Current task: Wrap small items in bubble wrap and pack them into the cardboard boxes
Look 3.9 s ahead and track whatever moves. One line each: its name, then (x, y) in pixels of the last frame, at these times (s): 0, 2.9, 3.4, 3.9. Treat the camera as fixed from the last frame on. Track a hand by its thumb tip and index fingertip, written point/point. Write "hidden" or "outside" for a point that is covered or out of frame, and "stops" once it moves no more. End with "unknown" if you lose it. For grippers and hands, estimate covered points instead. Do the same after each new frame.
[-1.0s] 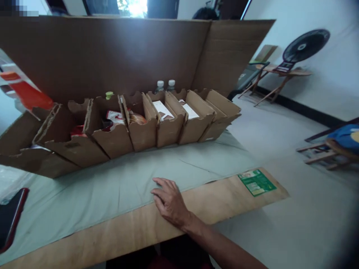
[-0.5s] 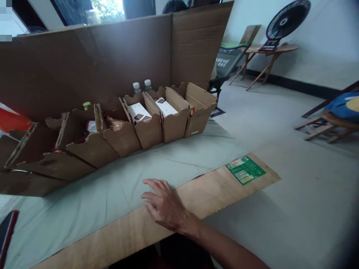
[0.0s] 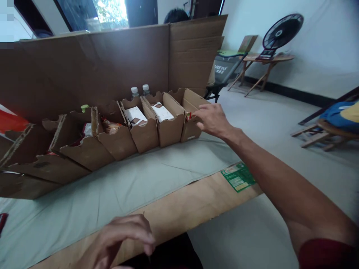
cardboard box with red and pink snack packets: (192, 116) (167, 148) stops
left hand: outside/(148, 243) (140, 179)/(140, 174) (140, 183)/(137, 171) (142, 184)/(137, 169)
right hand: (196, 121)/(191, 116) (164, 137)/(166, 135) unknown

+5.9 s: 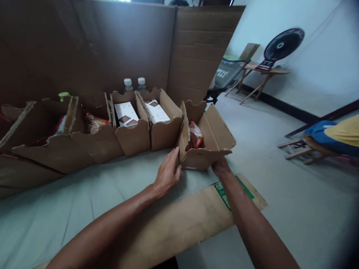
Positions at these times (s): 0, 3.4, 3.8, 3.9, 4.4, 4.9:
cardboard box with red and pink snack packets: (204, 139) hidden hidden hidden (165, 131) (165, 131)
bubble wrap sheet: hidden outside outside outside outside (106, 202)
left hand: (178, 170)/(179, 150) outside outside outside unknown

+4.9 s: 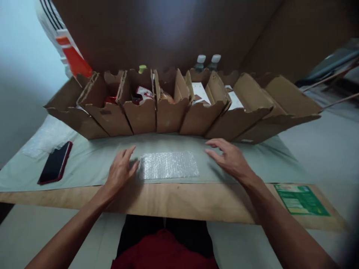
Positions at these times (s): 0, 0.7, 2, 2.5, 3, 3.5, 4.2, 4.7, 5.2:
cardboard box with red and pink snack packets: (278, 111) (286, 112) (279, 112) (274, 111) stops
bubble wrap sheet: (169, 165) (174, 168) (168, 168) (165, 167) (164, 167) (166, 195) (161, 180) stops
left hand: (138, 160)/(138, 147) (155, 164)/(158, 158) (150, 177)/(157, 171) (150, 176)/(155, 171) (140, 164)/(137, 162) (162, 159)/(164, 159) (154, 197)/(155, 179) (151, 202)/(156, 192) (145, 196)/(145, 184)
right hand: (204, 150)/(201, 146) (263, 138)/(267, 126) (289, 120)/(279, 121) (194, 173)/(185, 171) (189, 159)/(187, 157) (191, 224)/(180, 224) (179, 216)/(172, 203) (171, 200)/(166, 198) (167, 195)/(161, 190)

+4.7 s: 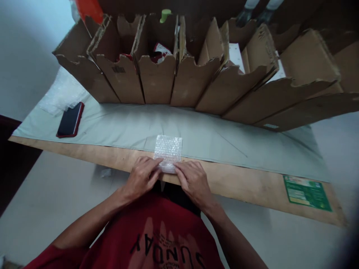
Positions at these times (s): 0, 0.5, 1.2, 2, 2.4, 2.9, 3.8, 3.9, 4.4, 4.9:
cardboard box with red and pink snack packets: (323, 93) (323, 93) (323, 93) (323, 93) (323, 93) (332, 121) (288, 125) (293, 118) (318, 110) (316, 111)
bubble wrap sheet: (168, 154) (167, 152) (167, 169) (186, 163) (206, 168) (180, 168) (225, 155) (228, 150) (246, 163) (262, 134)
left hand: (157, 168)/(164, 160) (153, 162)/(154, 152) (164, 170)/(165, 166) (188, 163)/(182, 163) (215, 161)/(206, 160) (192, 160)/(185, 158) (233, 156)/(232, 153) (237, 149)/(232, 146) (248, 156)/(239, 157) (262, 120)/(287, 114)
right hand: (178, 169)/(173, 167) (173, 164)/(168, 160) (177, 170)/(177, 159) (199, 176)/(195, 165) (256, 170)/(253, 159) (349, 135)/(351, 146) (287, 149)/(290, 145) (287, 142)/(291, 138) (255, 179)/(254, 158) unknown

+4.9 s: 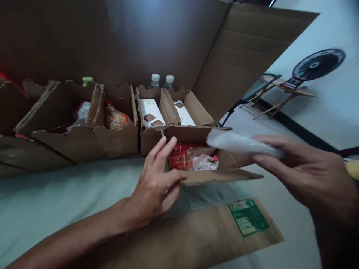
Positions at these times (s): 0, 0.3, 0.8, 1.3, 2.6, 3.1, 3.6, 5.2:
cardboard box with red and pink snack packets: (208, 158) (204, 164) (204, 156) (198, 171) (195, 228) (248, 167) hidden (210, 120)
cardboard box with white carton: (190, 110) (190, 110) (190, 110) (190, 110) (190, 110) (190, 110) (190, 110) (246, 223)
bubble wrap sheet: (182, 185) (185, 163) (185, 162) (171, 183) (174, 253) hidden hidden hidden
left hand: (174, 177)/(187, 172) (170, 180)/(186, 181) (162, 184)/(157, 154) (161, 231)/(149, 185) (136, 264)/(137, 223) (207, 204)/(210, 189) (158, 204)/(167, 200) (180, 216)/(176, 180)

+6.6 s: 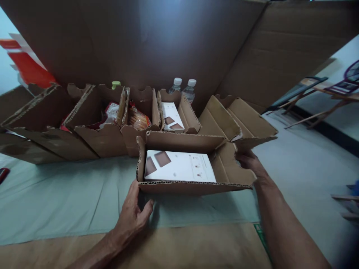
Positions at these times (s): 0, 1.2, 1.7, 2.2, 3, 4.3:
cardboard box with white carton: (191, 166) (197, 147) stops
bubble wrap sheet: hidden outside outside outside (91, 230) (93, 237)
left hand: (148, 197)/(148, 177) outside outside outside outside/(65, 250) (75, 250)/(88, 227)

